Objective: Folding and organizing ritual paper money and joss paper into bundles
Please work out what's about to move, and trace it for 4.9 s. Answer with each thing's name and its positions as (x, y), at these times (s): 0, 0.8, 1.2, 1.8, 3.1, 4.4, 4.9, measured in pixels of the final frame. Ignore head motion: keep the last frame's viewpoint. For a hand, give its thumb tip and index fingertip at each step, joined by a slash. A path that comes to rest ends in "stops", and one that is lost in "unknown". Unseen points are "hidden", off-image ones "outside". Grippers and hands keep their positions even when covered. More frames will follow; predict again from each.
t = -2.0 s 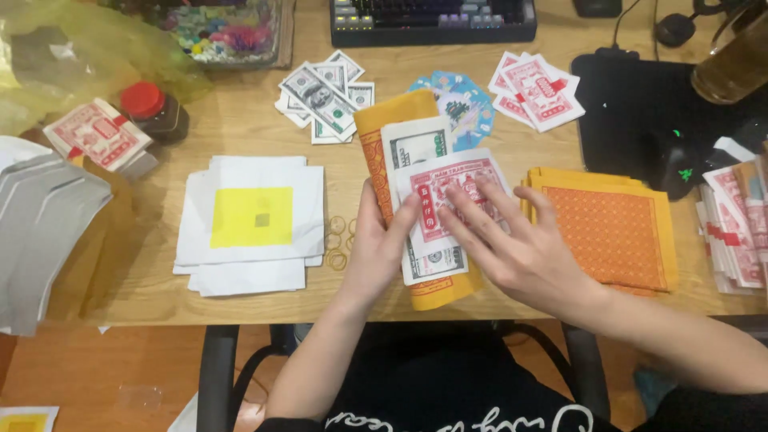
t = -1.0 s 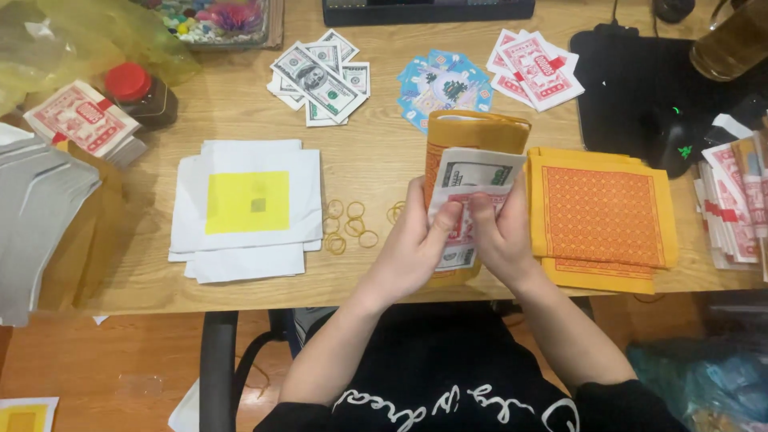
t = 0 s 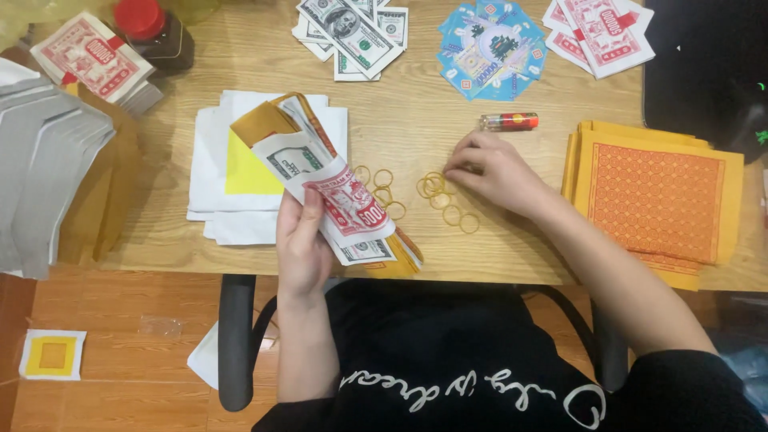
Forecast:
folded orange joss paper bundle with banknotes: (326, 186) (396, 211) (434, 222) (441, 225) (501, 181) outside hidden
yellow rubber band: (442, 180) (441, 181) (468, 186) (484, 228) hidden hidden hidden
left hand: (305, 190)/(308, 157) (380, 202)/(383, 171) (422, 211)/(429, 187) (435, 208)/(441, 185) (374, 265)/(430, 190) (452, 215)/(459, 176) (438, 219)/(449, 188)
right hand: (446, 177)/(448, 171) (450, 175)/(444, 175) (460, 199)/(450, 170) (490, 230)/(490, 254) (504, 180)/(515, 167) outside unknown

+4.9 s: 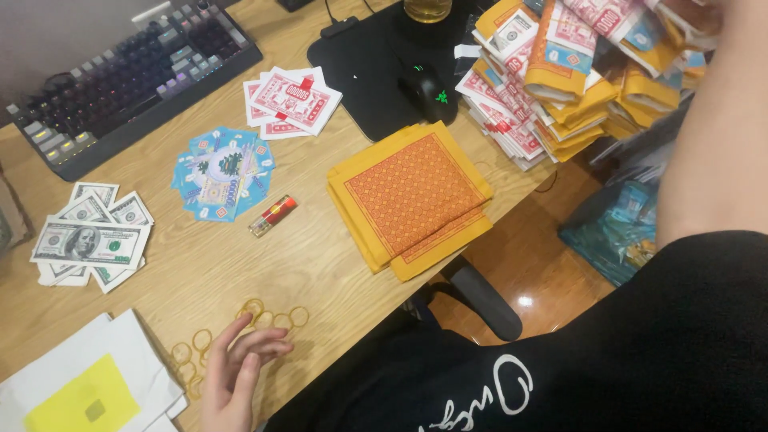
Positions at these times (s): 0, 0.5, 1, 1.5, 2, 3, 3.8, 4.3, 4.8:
orange patterned joss paper sheets: (410, 192) (410, 192) (410, 192) (408, 166) (324, 152) (302, 213) (246, 261) (263, 263) (289, 302)
white joss paper sheets with yellow square: (82, 402) (82, 402) (82, 402) (85, 409) (80, 362) (272, 263) (297, 298) (311, 293) (320, 319)
left hand: (250, 356)/(249, 319) (97, 428)/(94, 406) outside outside outside (195, 300)/(206, 311) (234, 341)/(236, 312) (229, 366)/(220, 329) (245, 375)/(243, 341)

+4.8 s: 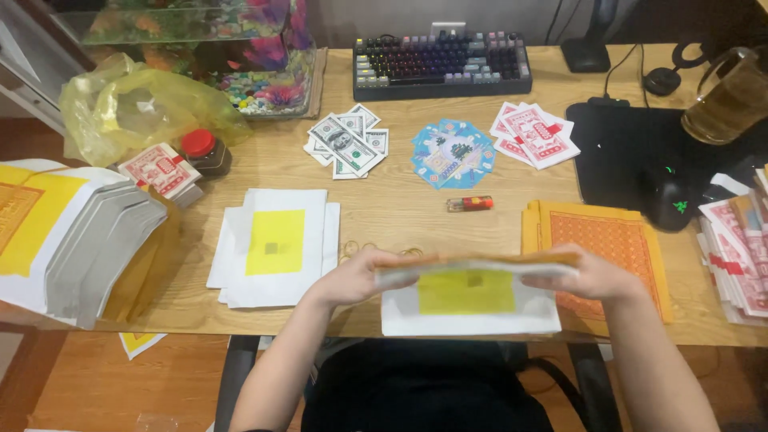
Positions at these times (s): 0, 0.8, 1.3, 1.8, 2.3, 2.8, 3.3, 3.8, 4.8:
orange patterned joss paper sheets: (474, 259) (451, 267) (446, 263) (299, 245) (308, 251) (325, 244) (358, 244) (353, 254) (376, 260)
white joss paper sheets with yellow square: (468, 294) (482, 259) (480, 214) (291, 183) hidden hidden hidden hidden hidden
imitation hundred-dollar notes: (346, 143) (346, 143) (346, 143) (346, 143) (346, 143) (304, 121) (368, 248) (361, 262) (383, 270)
blue imitation banknote: (452, 154) (452, 154) (452, 154) (452, 154) (452, 154) (452, 154) (452, 154) (452, 154) (440, 140)
left hand: (411, 284)/(428, 261) (444, 246)/(450, 234) (447, 251)/(448, 241) (285, 232)/(294, 231) (295, 234)/(301, 235) (313, 227)/(319, 220) (327, 219)/(349, 214) (341, 249)/(343, 228) (368, 253)/(375, 234)
right hand: (534, 283)/(510, 268) (535, 175)/(489, 170) (444, 230)/(447, 200) (370, 175)/(367, 167) (350, 169)/(337, 134) (339, 144)/(325, 142) (364, 232)/(352, 240) (469, 159)/(451, 139) (457, 143)/(462, 144)

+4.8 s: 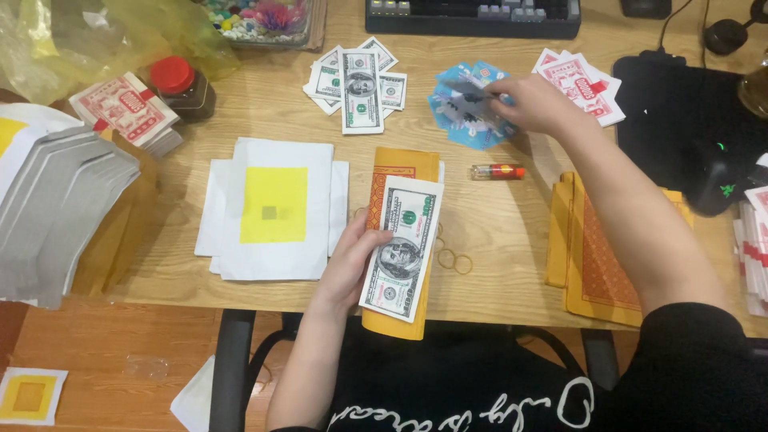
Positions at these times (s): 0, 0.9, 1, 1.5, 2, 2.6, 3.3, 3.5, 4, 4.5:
orange patterned joss paper sheets: (400, 242) (408, 201) (408, 208) (402, 208) (404, 208) (446, 210) (435, 220) (437, 219) (438, 220) (458, 220)
imitation hundred-dollar notes: (401, 248) (417, 212) (417, 218) (404, 223) (407, 228) (451, 220) (446, 233) (449, 236) (449, 241) (459, 239)
blue imitation banknote: (470, 96) (441, 149) (442, 152) (433, 163) (435, 162) hidden hidden hidden hidden hidden
red and white ritual notes with red band: (581, 89) (581, 89) (581, 89) (581, 89) (572, 81) (478, 211) (476, 221) (476, 221) (457, 240) (466, 243)
left hand: (391, 235)/(397, 210) (403, 201)/(397, 170) (403, 205)/(397, 170) (398, 217)/(383, 182) (398, 213)/(391, 180) (427, 205)/(426, 178) (434, 217)/(420, 190) (436, 224)/(417, 194) (443, 233)/(413, 192) (448, 229)/(444, 205)
right hand: (491, 102)/(497, 103) (455, 192)/(427, 179) (452, 197)/(421, 178) (535, 94)/(525, 106) (566, 110)/(573, 83) (504, 233)/(468, 210) (490, 278)/(462, 236) (491, 242)/(502, 184) (483, 227)/(479, 197) (480, 238)/(497, 184)

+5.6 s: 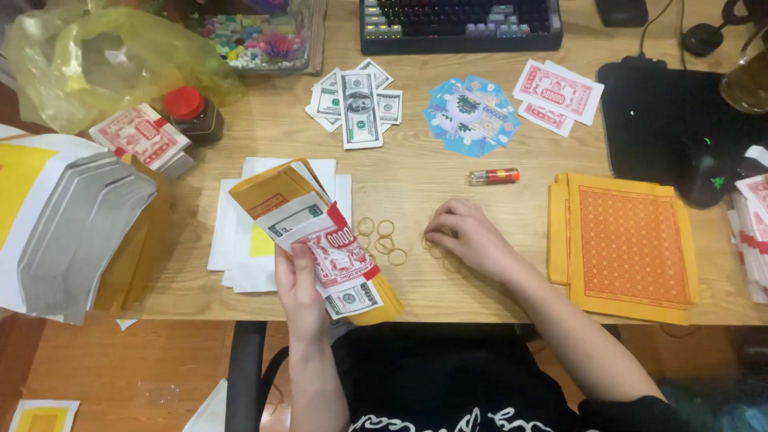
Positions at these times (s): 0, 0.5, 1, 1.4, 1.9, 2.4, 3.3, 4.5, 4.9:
orange patterned joss paper sheets: (318, 244) (366, 256) (411, 270) (403, 303) (398, 253) (456, 222) (504, 270) (530, 233) (523, 279)
imitation hundred-dollar notes: (324, 256) (365, 267) (412, 279) (399, 316) (398, 263) (458, 246) hidden (522, 245) (519, 289)
red and white ritual notes with red band: (335, 252) (377, 264) (421, 279) (411, 322) (412, 264) (458, 240) hidden (521, 248) (518, 290)
yellow rubber band: (428, 240) (433, 228) (438, 253) (443, 279) (497, 253) (483, 249) (452, 241) hidden hidden
left hand: (295, 243)/(282, 215) (343, 245)/(341, 214) (398, 255)/(396, 223) (393, 282)/(410, 258) (384, 243)/(380, 205) (428, 254)/(405, 232) (374, 317)/(385, 313) (487, 262)/(484, 212) (475, 290)/(481, 251)
right hand: (427, 238)/(426, 232) (432, 226)/(429, 216) (422, 254)/(415, 223) (451, 285)/(437, 282) (489, 259)/(466, 220) (469, 235)/(477, 215) (521, 283)/(510, 243) (537, 195)/(538, 195) (594, 248)/(592, 224)

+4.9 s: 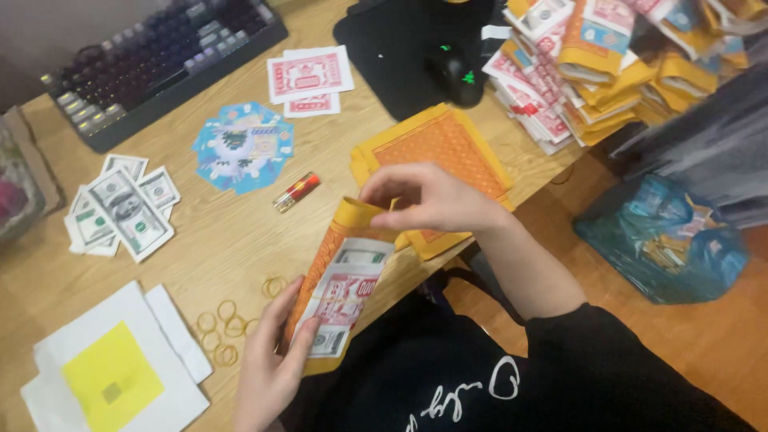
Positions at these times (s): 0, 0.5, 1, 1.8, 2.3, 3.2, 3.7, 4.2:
orange patterned joss paper sheets: (342, 286) (524, 39) outside hidden hidden hidden hidden hidden
imitation hundred-dollar notes: (343, 298) (524, 42) hidden hidden hidden hidden hidden hidden
red and white ritual notes with red band: (343, 299) (521, 41) hidden hidden hidden hidden hidden hidden
white joss paper sheets with yellow square: (114, 382) (114, 382) (114, 382) (114, 382) (114, 382) (114, 382) (115, 376) (87, 350)
left hand: (315, 322)/(302, 280) (262, 312)/(240, 267) (261, 319)/(255, 279) (288, 307)/(296, 279) (71, 423)/(31, 430) (89, 426)/outside (107, 408)/(48, 411) (68, 399)/(29, 367)
right hand: (372, 223)/(360, 202) (626, 40)/(634, 6) outside unknown

